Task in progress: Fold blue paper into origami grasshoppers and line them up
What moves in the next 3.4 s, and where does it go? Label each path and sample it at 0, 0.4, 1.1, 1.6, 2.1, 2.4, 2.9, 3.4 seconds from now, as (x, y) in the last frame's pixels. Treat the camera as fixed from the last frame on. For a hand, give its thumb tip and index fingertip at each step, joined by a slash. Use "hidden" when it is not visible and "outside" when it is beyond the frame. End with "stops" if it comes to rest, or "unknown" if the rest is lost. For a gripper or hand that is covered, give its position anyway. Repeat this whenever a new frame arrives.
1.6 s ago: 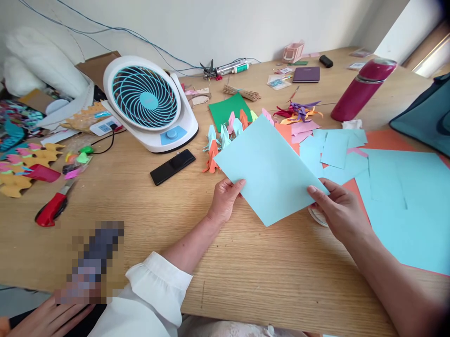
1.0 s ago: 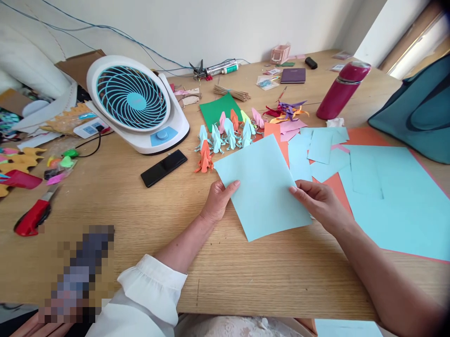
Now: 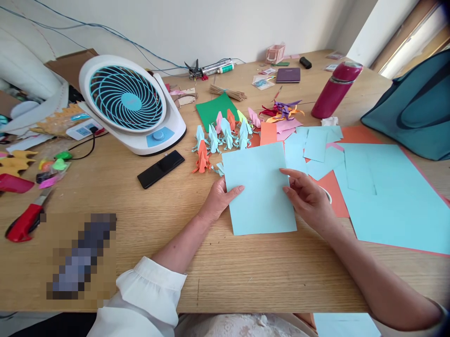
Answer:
light blue paper sheet: (259, 190) (266, 183) (254, 170) (246, 167) (261, 177) (267, 240) (261, 257) (278, 257)
white-handled scissors: (327, 196) (317, 195) (305, 195) (321, 229) (350, 290) (372, 328) outside outside
left hand: (246, 188)/(242, 178) (248, 190)/(243, 177) (242, 186)/(242, 180) (235, 179)/(235, 173) (249, 187)/(248, 181) (246, 233)/(238, 201) (279, 245)/(280, 216) (297, 250)/(284, 215)
right hand: (286, 188)/(280, 173) (288, 193)/(289, 171) (307, 203)/(307, 193) unknown

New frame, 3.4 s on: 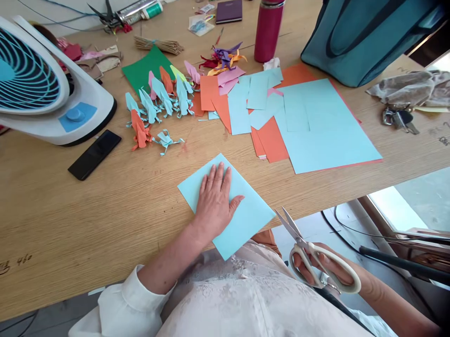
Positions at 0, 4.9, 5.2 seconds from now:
white-handled scissors: (311, 255) hidden (288, 258)
left hand: (242, 195)/(229, 170) (267, 233)/(257, 197) (269, 237)/(258, 199)

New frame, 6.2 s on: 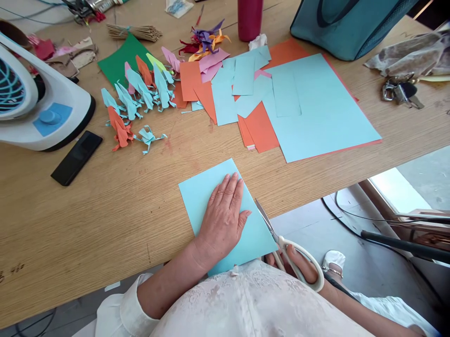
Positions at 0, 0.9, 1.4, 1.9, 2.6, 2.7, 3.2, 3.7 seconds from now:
light blue paper sheet: (225, 215) (229, 221) (200, 145) (172, 234) (216, 178) (215, 177) stops
white-handled scissors: (285, 249) (285, 255) (297, 245) (298, 243) (297, 239) stops
left hand: (249, 210)/(243, 183) (245, 202)/(252, 191) (183, 125)/(180, 127) (199, 166)/(203, 129) (236, 180)/(230, 155) (235, 178)/(230, 153) (236, 178)/(231, 153) (245, 213)/(245, 187)
right hand: (289, 245)/(272, 268) (288, 261)/(276, 276) (299, 252)/(288, 259) (296, 257)/(283, 256) (307, 233)/(283, 263) (308, 236)/(286, 268) (304, 235)/(289, 270) (308, 234)/(283, 266)

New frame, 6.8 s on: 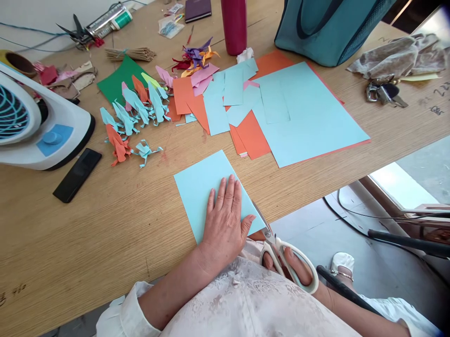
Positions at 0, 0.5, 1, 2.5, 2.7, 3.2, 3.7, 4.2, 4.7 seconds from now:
light blue paper sheet: (214, 198) (216, 201) (218, 204) (220, 206) (222, 209) (220, 208) (221, 205) (217, 201) (216, 198)
white-handled scissors: (278, 249) (279, 250) (280, 250) (280, 243) (282, 245) (287, 250) (287, 251) (281, 235) (274, 235)

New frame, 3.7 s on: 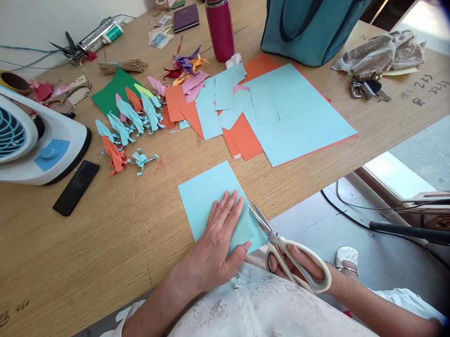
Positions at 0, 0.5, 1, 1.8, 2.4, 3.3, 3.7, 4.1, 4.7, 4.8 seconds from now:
light blue paper sheet: (218, 208) (214, 204) (213, 201) (221, 217) (221, 215) (182, 203) (187, 212) (192, 212) stops
white-handled scissors: (284, 248) (277, 233) (271, 234) (294, 231) (263, 176) (205, 152) (201, 153) (205, 152) (211, 134) (210, 135)
left hand: (246, 241)/(247, 201) (238, 234)/(252, 212) (238, 236)/(252, 217) (214, 222)/(232, 206) (240, 235)/(243, 206) (201, 203)/(193, 179) (194, 211)/(192, 192) (193, 213)/(192, 197) stops
right hand: (289, 243)/(273, 270) (280, 226)/(265, 253) (274, 225)/(257, 250) (296, 235)/(280, 251) (267, 187)/(279, 190) (212, 155)/(220, 154) (200, 202)/(201, 193) (213, 153)/(216, 147) (218, 137)/(220, 132) (217, 135)/(221, 131)

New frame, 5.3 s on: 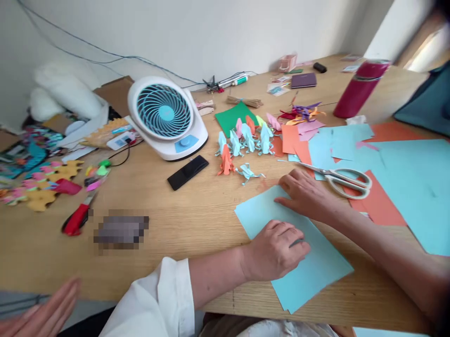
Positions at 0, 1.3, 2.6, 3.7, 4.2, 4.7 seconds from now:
light blue paper sheet: (295, 251) (307, 271) (290, 252) (286, 251) (283, 252) (281, 251)
light blue paper sheet: hidden (296, 206) (354, 179) (354, 179) (354, 179) (356, 172)
left hand: (302, 257)/(303, 249) (296, 245)/(299, 231) (294, 244)/(297, 231) (271, 221)/(259, 200) (266, 216)/(260, 196) (265, 215)/(260, 196)
right hand: (278, 198)/(283, 191) (316, 167)/(318, 173) (401, 144)/(416, 126) (287, 198)/(278, 194) (287, 198)/(276, 192) (344, 196)/(328, 186)

